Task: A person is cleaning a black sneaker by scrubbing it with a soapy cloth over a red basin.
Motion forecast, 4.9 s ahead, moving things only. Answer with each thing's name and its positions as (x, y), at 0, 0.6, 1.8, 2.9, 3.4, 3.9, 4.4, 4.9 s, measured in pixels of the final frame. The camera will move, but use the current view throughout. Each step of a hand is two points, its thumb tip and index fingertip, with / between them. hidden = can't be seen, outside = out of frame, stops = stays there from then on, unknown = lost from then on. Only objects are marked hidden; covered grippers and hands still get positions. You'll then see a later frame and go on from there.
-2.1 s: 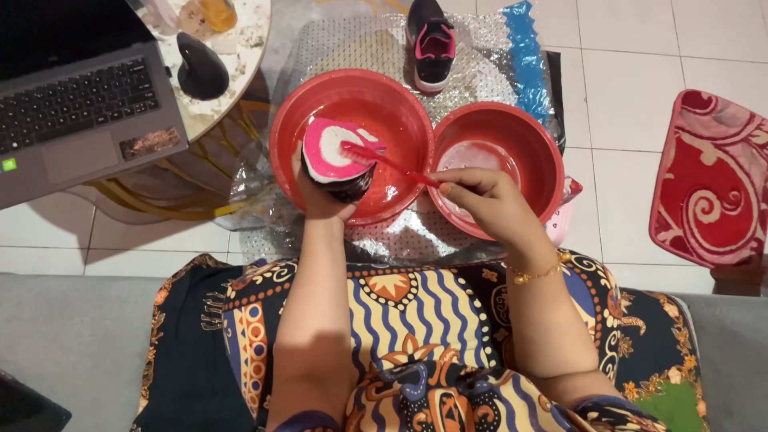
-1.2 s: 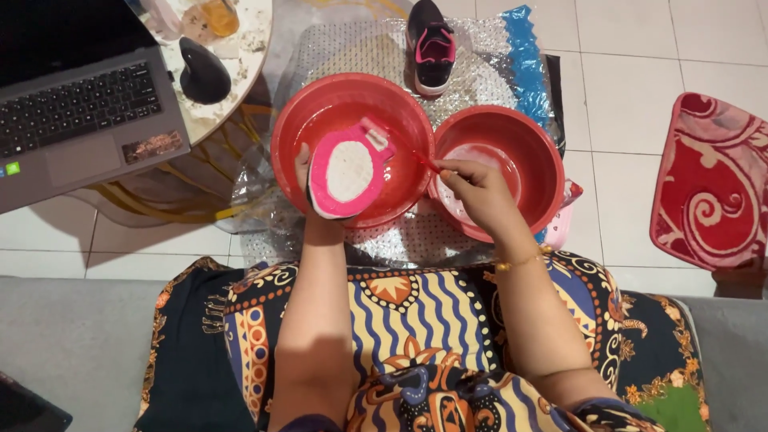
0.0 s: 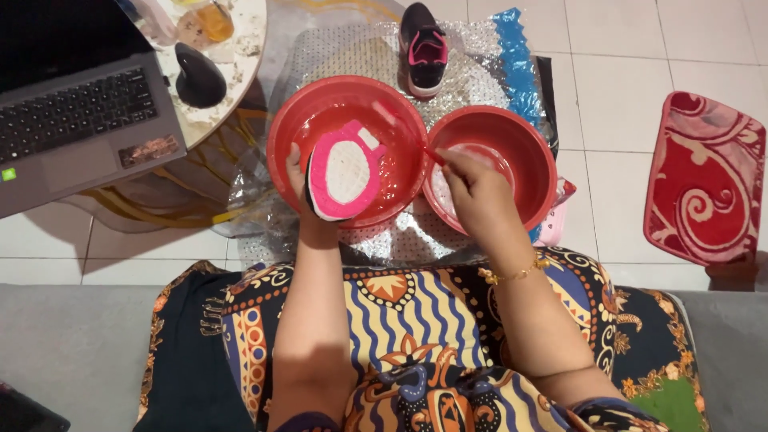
black sneaker with pink and white sole: (344, 172) (341, 171) (379, 199) (370, 176) (376, 183) (353, 169) (341, 148) (323, 145)
red toothbrush: (414, 139) (417, 162) (405, 144) (439, 137) (423, 139) (394, 129) (370, 153) (409, 148)
left hand: (293, 149)/(327, 134) (287, 149)/(324, 133) (354, 163)/(348, 176) (353, 155)/(348, 170) (380, 172)/(379, 171) (331, 149)/(328, 160) (308, 128)/(318, 148) (280, 136)/(291, 143)
right hand: (442, 170)/(433, 150) (443, 188)/(433, 171) (435, 163)/(429, 155) (466, 157)/(458, 138) (443, 160)/(437, 142) (426, 173)/(416, 149) (399, 201)/(387, 169) (428, 193)/(420, 159)

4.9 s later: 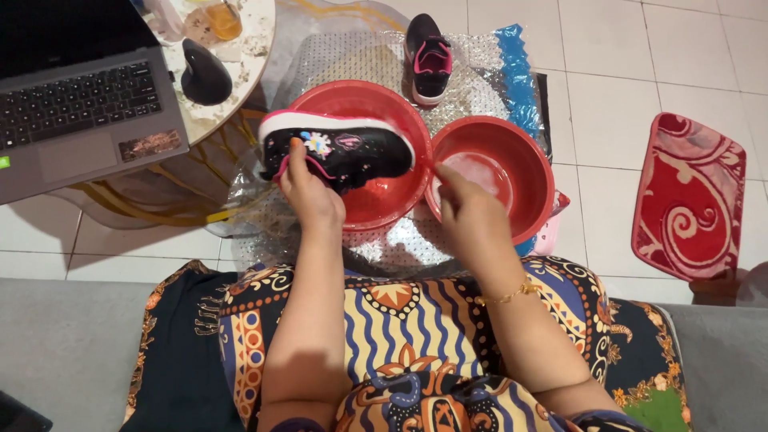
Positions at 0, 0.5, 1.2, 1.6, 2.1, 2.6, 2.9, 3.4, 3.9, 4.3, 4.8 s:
black sneaker with pink and white sole: (337, 149) (318, 135) (361, 149) (360, 145) (348, 140) (329, 132) (302, 133) (299, 135) (298, 137) (316, 141) (382, 146)
red toothbrush: (421, 156) (404, 171) (386, 147) (408, 130) (395, 152) (371, 153) (404, 151) (416, 197) (472, 180) (480, 212) (488, 226)
left hand: (296, 138)/(305, 145) (294, 139)/(293, 136) (318, 139)/(339, 128) (290, 156)/(335, 171) (271, 157)/(339, 121) (248, 167)/(307, 119) (226, 173)/(270, 128) (220, 174)/(263, 131) (220, 175)/(260, 130) (234, 174)/(275, 135) (317, 143)/(332, 124)
right hand: (438, 201)/(432, 167) (415, 196)/(410, 180) (424, 188)/(418, 167) (436, 174)/(431, 151) (417, 195)/(410, 170) (400, 202)/(390, 173) (418, 194)/(414, 167) (435, 232)/(430, 209) (480, 215)/(485, 198) (475, 226)/(490, 215) (440, 167)/(445, 148)

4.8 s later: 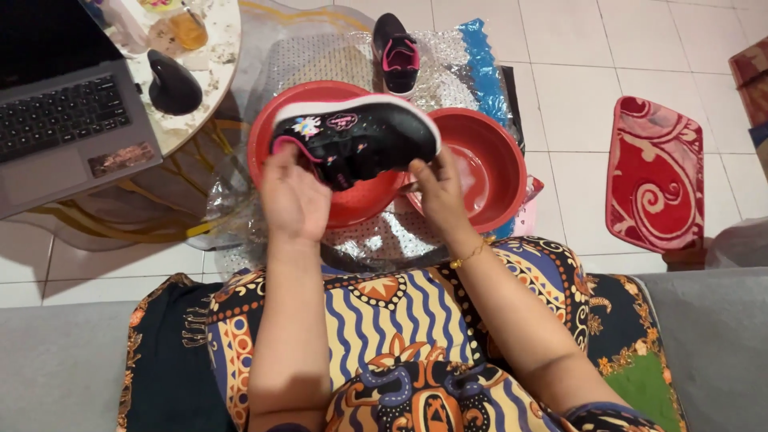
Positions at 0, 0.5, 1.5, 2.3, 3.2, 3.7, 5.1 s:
black sneaker with pink and white sole: (355, 139) (404, 130) (392, 129) (315, 117) (326, 120) (305, 116) (316, 115)
red toothbrush: (409, 188) (409, 188) (409, 188) (384, 160) (375, 149) (404, 156) (389, 138)
left hand: (291, 140)/(304, 122) (382, 169)/(370, 148) (368, 159)/(373, 151) (301, 143)/(305, 142) (328, 161)/(327, 165) (309, 153)/(307, 149) (291, 150)/(313, 133)
right hand: (412, 156)/(416, 137) (457, 115)/(460, 114) (473, 174)/(486, 170) (402, 192)/(390, 174) (417, 180)/(400, 162) (427, 179)/(418, 167) (416, 165)/(410, 155)

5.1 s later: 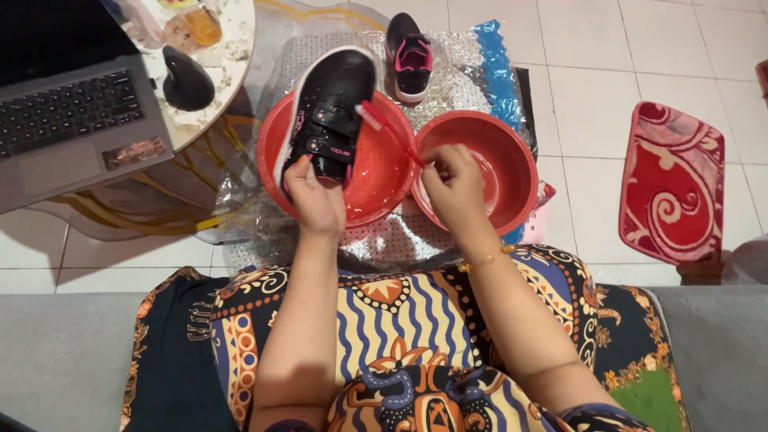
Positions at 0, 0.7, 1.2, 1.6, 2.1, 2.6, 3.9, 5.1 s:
black sneaker with pink and white sole: (326, 116) (321, 105) (325, 112) (321, 106) (291, 106) (302, 104) (305, 113) (304, 111)
red toothbrush: (398, 142) (413, 166) (395, 182) (386, 187) (385, 173) (400, 177) (373, 187) (345, 160)
left hand: (300, 150)/(323, 134) (323, 163)/(316, 171) (303, 163)/(316, 127) (291, 159)/(306, 129) (270, 163)/(275, 126) (269, 163)/(285, 122) (246, 166)/(266, 129) (243, 164)/(272, 131)
right hand: (425, 169)/(420, 159) (436, 189)/(434, 181) (429, 210)/(425, 198) (427, 207)/(419, 195) (408, 188)/(398, 183) (423, 196)/(414, 183) (392, 198)/(383, 194) (390, 209)/(369, 175)

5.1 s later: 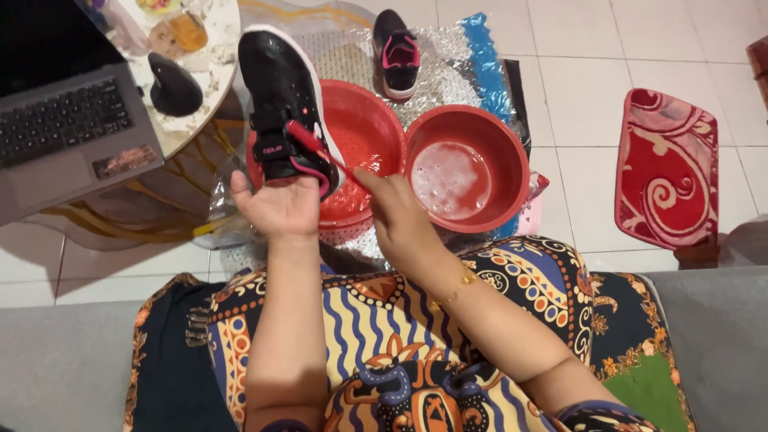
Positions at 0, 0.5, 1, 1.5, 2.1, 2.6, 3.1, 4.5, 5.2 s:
black sneaker with pink and white sole: (288, 110) (281, 111) (287, 115) (278, 116) (258, 115) (278, 116) (314, 142) (311, 128) (278, 121)
red toothbrush: (330, 158) (358, 187) (337, 127) (338, 151) (356, 168) (362, 162) (376, 122) (383, 142) (352, 177)
left hand: (228, 166)/(257, 133) (223, 170)/(250, 135) (240, 164)/(261, 136) (256, 158)/(265, 134) (237, 162)/(245, 141) (237, 155)/(255, 134) (270, 147)/(304, 132) (229, 148)/(288, 121) (216, 169)/(255, 132)
right hand: (377, 205)/(354, 172) (378, 191)/(371, 188) (363, 174)/(354, 144) (355, 189)/(350, 160) (378, 189)/(373, 180) (385, 184)/(372, 174) (398, 152)/(394, 132) (396, 176)/(380, 148) (381, 188)/(370, 184)

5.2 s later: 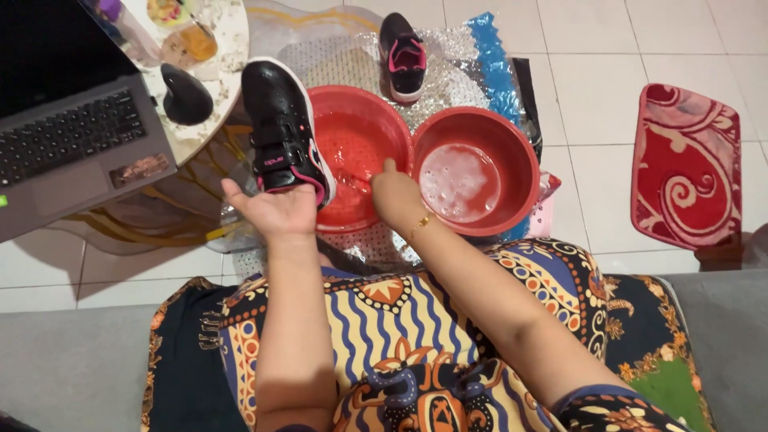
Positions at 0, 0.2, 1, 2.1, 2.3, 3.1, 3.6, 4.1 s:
black sneaker with pink and white sole: (284, 128) (289, 126) (302, 124) (282, 128) (280, 126) (319, 160) (313, 166) (302, 162)
red toothbrush: (359, 181) (376, 140) (353, 139) (356, 152) (375, 179) (380, 162) (367, 166) (365, 159)
left hand: (224, 177)/(262, 140) (232, 175)/(264, 140) (268, 163)/(284, 139) (257, 158)/(272, 135) (257, 158)/(271, 135) (287, 157)/(308, 140) (292, 154)/(315, 138) (268, 201)/(289, 186)
right hand: (387, 192)/(377, 188) (395, 171)/(384, 146) (375, 191)/(363, 157) (385, 182)/(374, 163) (398, 202)/(387, 186) (392, 186)/(387, 172) (397, 204)/(388, 185) (391, 196)/(384, 179)

